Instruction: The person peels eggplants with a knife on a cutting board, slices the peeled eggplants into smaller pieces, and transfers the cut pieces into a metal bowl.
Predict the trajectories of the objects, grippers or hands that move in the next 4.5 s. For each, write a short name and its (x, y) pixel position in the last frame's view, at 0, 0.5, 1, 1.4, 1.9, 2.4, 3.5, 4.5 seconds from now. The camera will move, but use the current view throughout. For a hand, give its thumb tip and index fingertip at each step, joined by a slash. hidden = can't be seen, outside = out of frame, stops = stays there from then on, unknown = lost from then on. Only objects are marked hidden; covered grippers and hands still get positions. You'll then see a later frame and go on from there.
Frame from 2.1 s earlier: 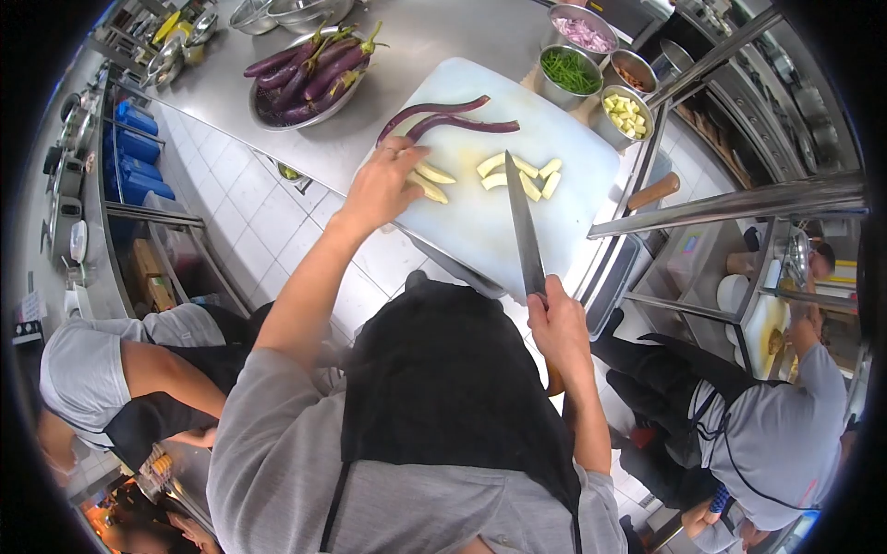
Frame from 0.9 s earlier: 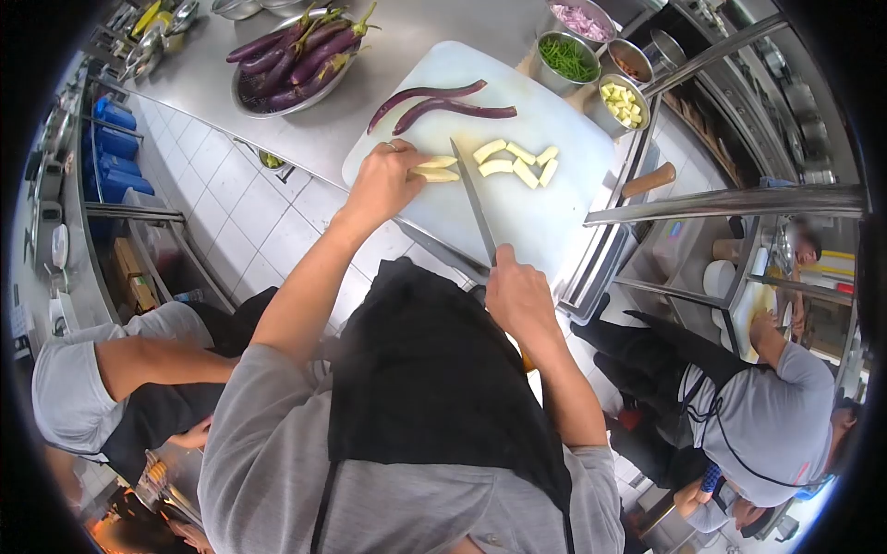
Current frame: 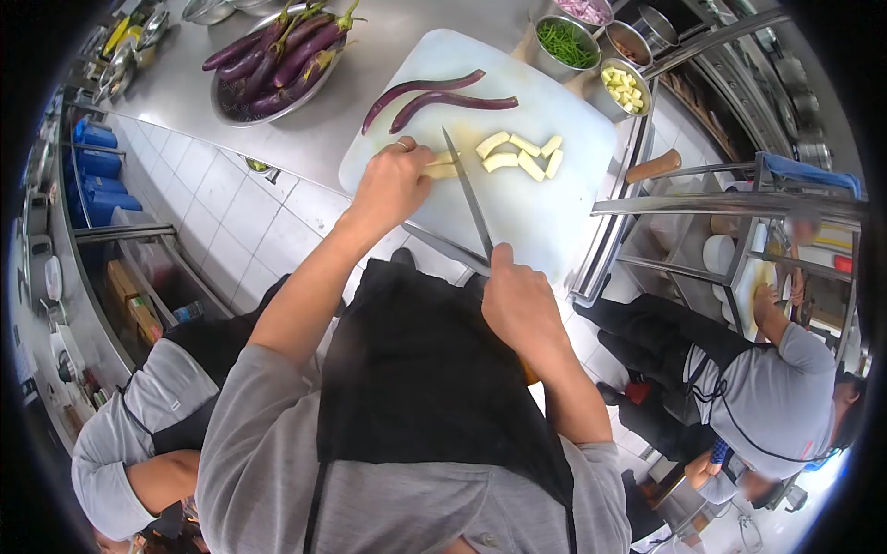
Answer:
chef's knife with orange handle: (482, 233) (478, 225) (570, 188) (564, 165) (567, 161) (567, 161) (567, 161) hidden
pair of short eggplant strips: (437, 166) (428, 160) (402, 160) (402, 160) (402, 160) (402, 160) hidden hidden
handful of cut eggplant pieces: (520, 155) (520, 155) (520, 155) (520, 155) (520, 155) (534, 148) (457, 141) (455, 155)
left hand: (421, 175)/(430, 160) (411, 172)/(423, 153) (455, 169)/(456, 158) (462, 167)/(468, 158) (609, 292)/(617, 286) (550, 176)/(535, 136) (455, 160)/(441, 124) (354, 227)/(336, 192)
right hand: (502, 283)/(504, 270) (489, 267)/(493, 252) (566, 228)/(580, 214) (549, 193)/(573, 189) (618, 247)/(587, 232) (637, 250)/(642, 239) (457, 159)/(465, 126) (314, 123)/(268, 89)

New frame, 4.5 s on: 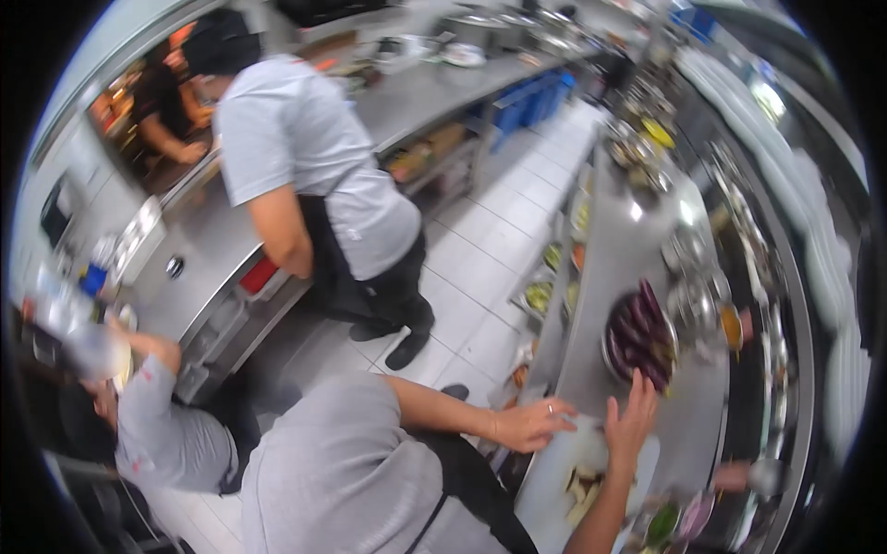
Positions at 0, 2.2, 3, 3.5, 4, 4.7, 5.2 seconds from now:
bunch of whole purple eggplants: (651, 316) (651, 316) (664, 321) (704, 373) (691, 380) (691, 380) hidden
bunch of whole purple eggplants: (636, 343) (636, 343) (636, 343) (636, 343) (633, 352) (684, 413) (670, 419)
single whole purple eggplant: hidden hidden hidden (619, 349) (615, 358) (655, 354) (685, 389)
left hand: (544, 439)/(574, 430) (525, 370)/(557, 353) (602, 362)/(611, 354) (597, 357)/(605, 350) (606, 350)/(615, 345) (641, 354)/(659, 346) (677, 379)/(694, 378)
right hand: (612, 402)/(639, 372) (668, 415)/(683, 397) (644, 360)/(658, 320) (689, 397)/(714, 371) (646, 374)/(655, 346) (669, 429)/(699, 415) (626, 507)/(637, 503)

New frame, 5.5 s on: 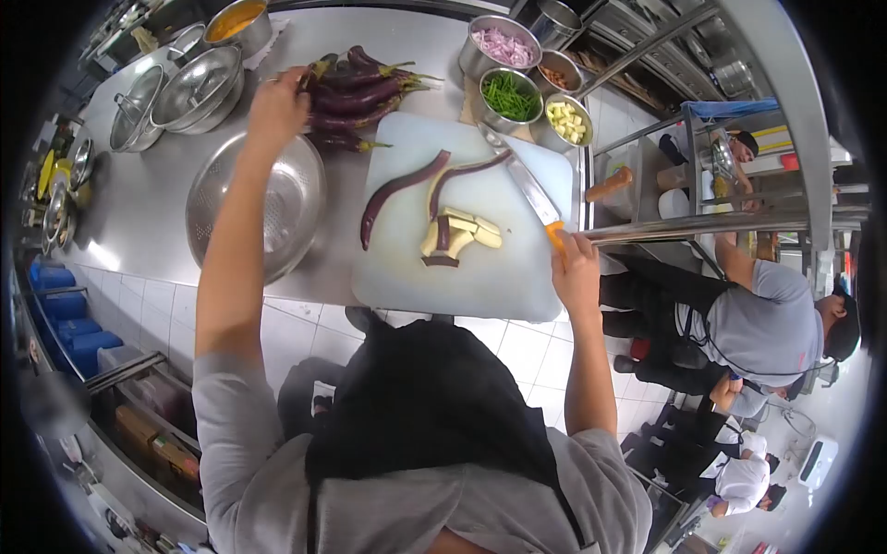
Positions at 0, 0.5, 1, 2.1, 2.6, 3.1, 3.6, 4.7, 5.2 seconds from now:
chef's knife with orange handle: (538, 201) (547, 221) (547, 231) (547, 231) (554, 236) (557, 233) (567, 246) (556, 263) (556, 256)
long curved eggplant strip: (396, 184) (396, 184) (396, 184) (396, 184) (396, 184) (396, 184) (396, 184) (402, 174) (431, 175)
handful of cut eggplant pieces: (459, 237) (482, 230) (485, 203) (280, 209) stops
few cut eggplant pieces: hidden hidden hidden (507, 216) (499, 209) (474, 212) (288, 199) hidden hidden
single whole purple eggplant: (313, 75) (286, 104) stops
left hand: (308, 98)/(312, 76) (507, 253)/(499, 220) (495, 211)/(487, 206) (486, 231)/(480, 201) (503, 224)/(491, 185) (474, 214)/(475, 205) (311, 176)/(298, 174) (386, 193)/(383, 178) (435, 192)/(430, 179)
right hand: (560, 254)/(562, 230) (562, 267)/(559, 240) (557, 273)/(561, 244) (558, 276)/(560, 246) (563, 278)/(561, 250) (566, 276)/(565, 249) (572, 291)/(573, 267) (562, 295)/(562, 273) (559, 287)/(560, 267)

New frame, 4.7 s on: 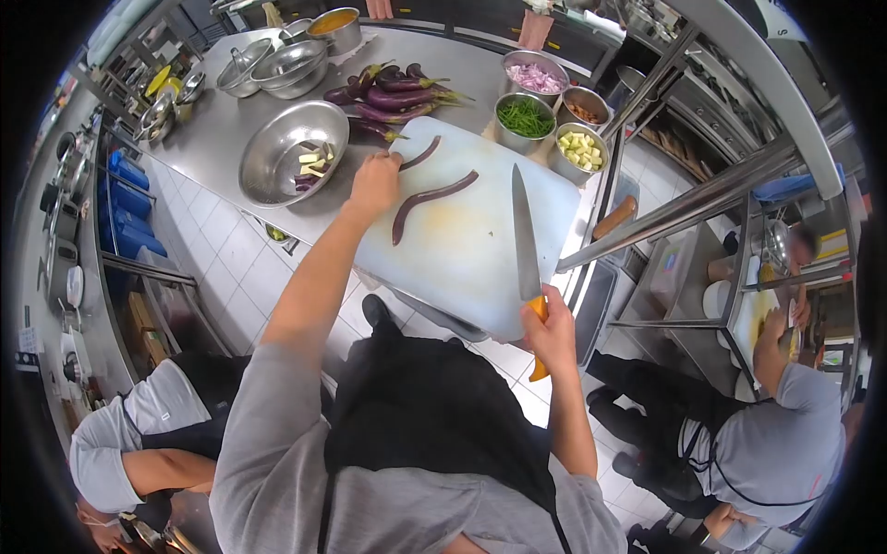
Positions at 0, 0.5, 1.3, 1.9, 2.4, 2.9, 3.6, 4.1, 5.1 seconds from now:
chef's knife with orange handle: (529, 274) (535, 272) (536, 270) (537, 268) (520, 286) (532, 290) (499, 288) (511, 280) (504, 290)
long curved eggplant strip: (410, 162) (428, 163) (418, 161) (413, 158) (422, 204) (422, 206) (427, 211) (433, 214) (428, 219)
long curved eggplant strip: (427, 195) (427, 195) (406, 173) (420, 168) (429, 219) (428, 220) (428, 225) (433, 227) (432, 233)
left hand: (393, 174)/(395, 162) (426, 177)/(428, 168) (413, 176)/(418, 151) (412, 175)/(411, 158) (420, 233)/(426, 196) (423, 235)/(420, 190) (446, 223)/(447, 199) (455, 225)/(453, 205) (398, 237)/(392, 198)
right hand: (526, 309)/(535, 290) (529, 303)/(540, 288) (530, 302)/(540, 288) (528, 302)/(539, 286) (519, 324)/(527, 308) (536, 326)/(545, 305) (502, 316)/(509, 298) (517, 310)/(525, 298) (511, 324)/(519, 312)

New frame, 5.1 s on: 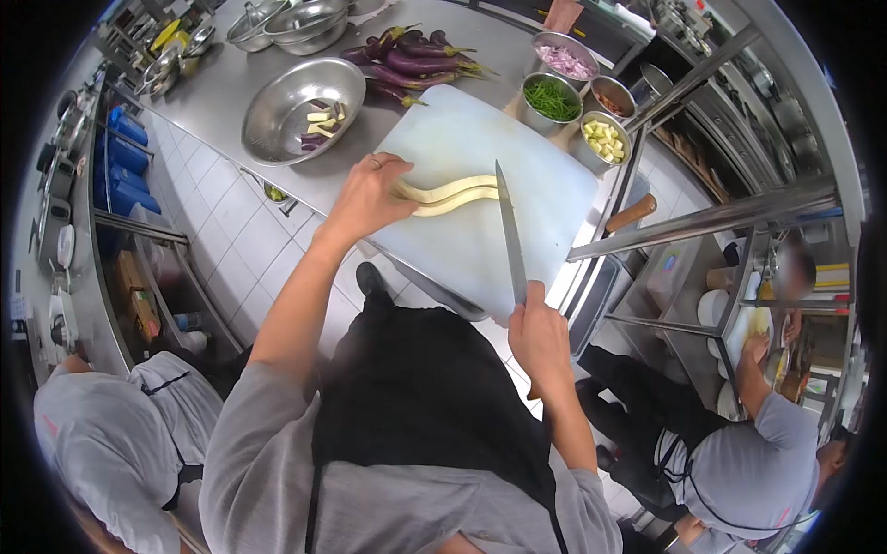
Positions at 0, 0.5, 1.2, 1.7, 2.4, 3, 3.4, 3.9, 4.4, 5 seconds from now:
chef's knife with orange handle: (517, 274) (495, 269) (509, 271) (536, 283) (537, 277) (549, 283) (524, 275) (541, 270) (482, 272) (488, 269)
left hand: (409, 207)/(407, 166) (395, 195)/(384, 164) (443, 218)/(441, 177) (425, 233)/(420, 205) (433, 213)/(433, 182) (369, 190)/(364, 167) (393, 208)/(392, 173) (459, 221)/(454, 175) (401, 214)/(400, 168) (429, 216)/(428, 181)
right hand: (520, 311)/(530, 299) (503, 305)/(511, 295) (510, 303)/(520, 291) (536, 302)/(546, 289) (535, 301)/(547, 279) (549, 308)/(556, 290) (527, 301)/(534, 284) (541, 296)/(549, 285) (491, 303)/(497, 289) (497, 301)/(501, 287)

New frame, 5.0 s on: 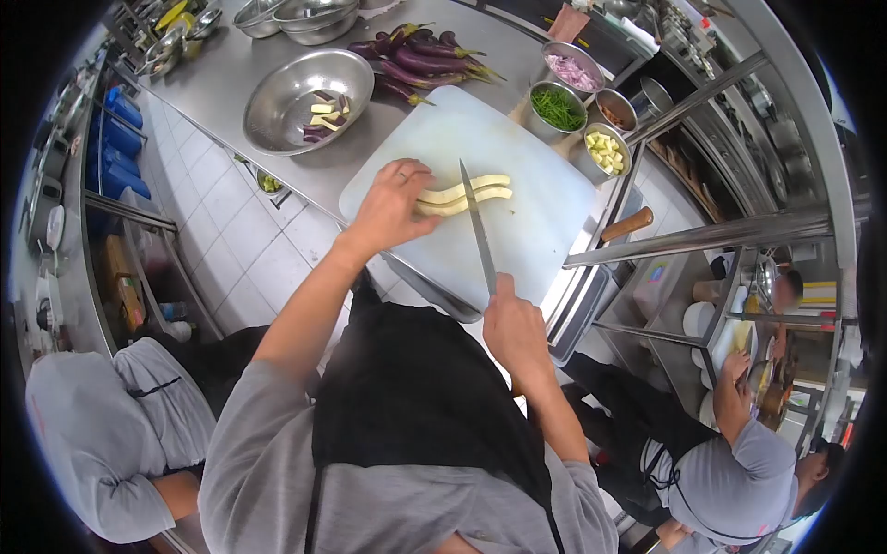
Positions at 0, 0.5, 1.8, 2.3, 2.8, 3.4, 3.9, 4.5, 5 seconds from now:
chef's knife with orange handle: (489, 271) (485, 271) (482, 271) (489, 264) (490, 260) (532, 252) (528, 244) (528, 249) (509, 253)
long curved eggplant strip: (449, 194) (448, 196) (448, 195) (451, 192) (454, 192) (481, 174) (489, 175) (492, 174) (496, 177)
long curved eggplant strip: (450, 208) (449, 208) (450, 207) (452, 205) (456, 204) (484, 188) (487, 184) (491, 182) (496, 188)
left hand: (433, 216)/(434, 181) (436, 216)/(439, 191) (426, 214)/(440, 188) (423, 211)/(440, 188) (425, 210)/(444, 188) (470, 194)/(470, 167) (469, 184)/(473, 170) (470, 186)/(465, 171) (471, 186)/(480, 172)
right hand: (497, 304)/(501, 290) (493, 306)/(497, 289) (491, 308)/(496, 286) (504, 306)/(505, 282) (504, 297)/(503, 276) (532, 284)/(540, 271) (527, 277)/(533, 266) (530, 278)/(536, 268) (515, 288)/(520, 273)

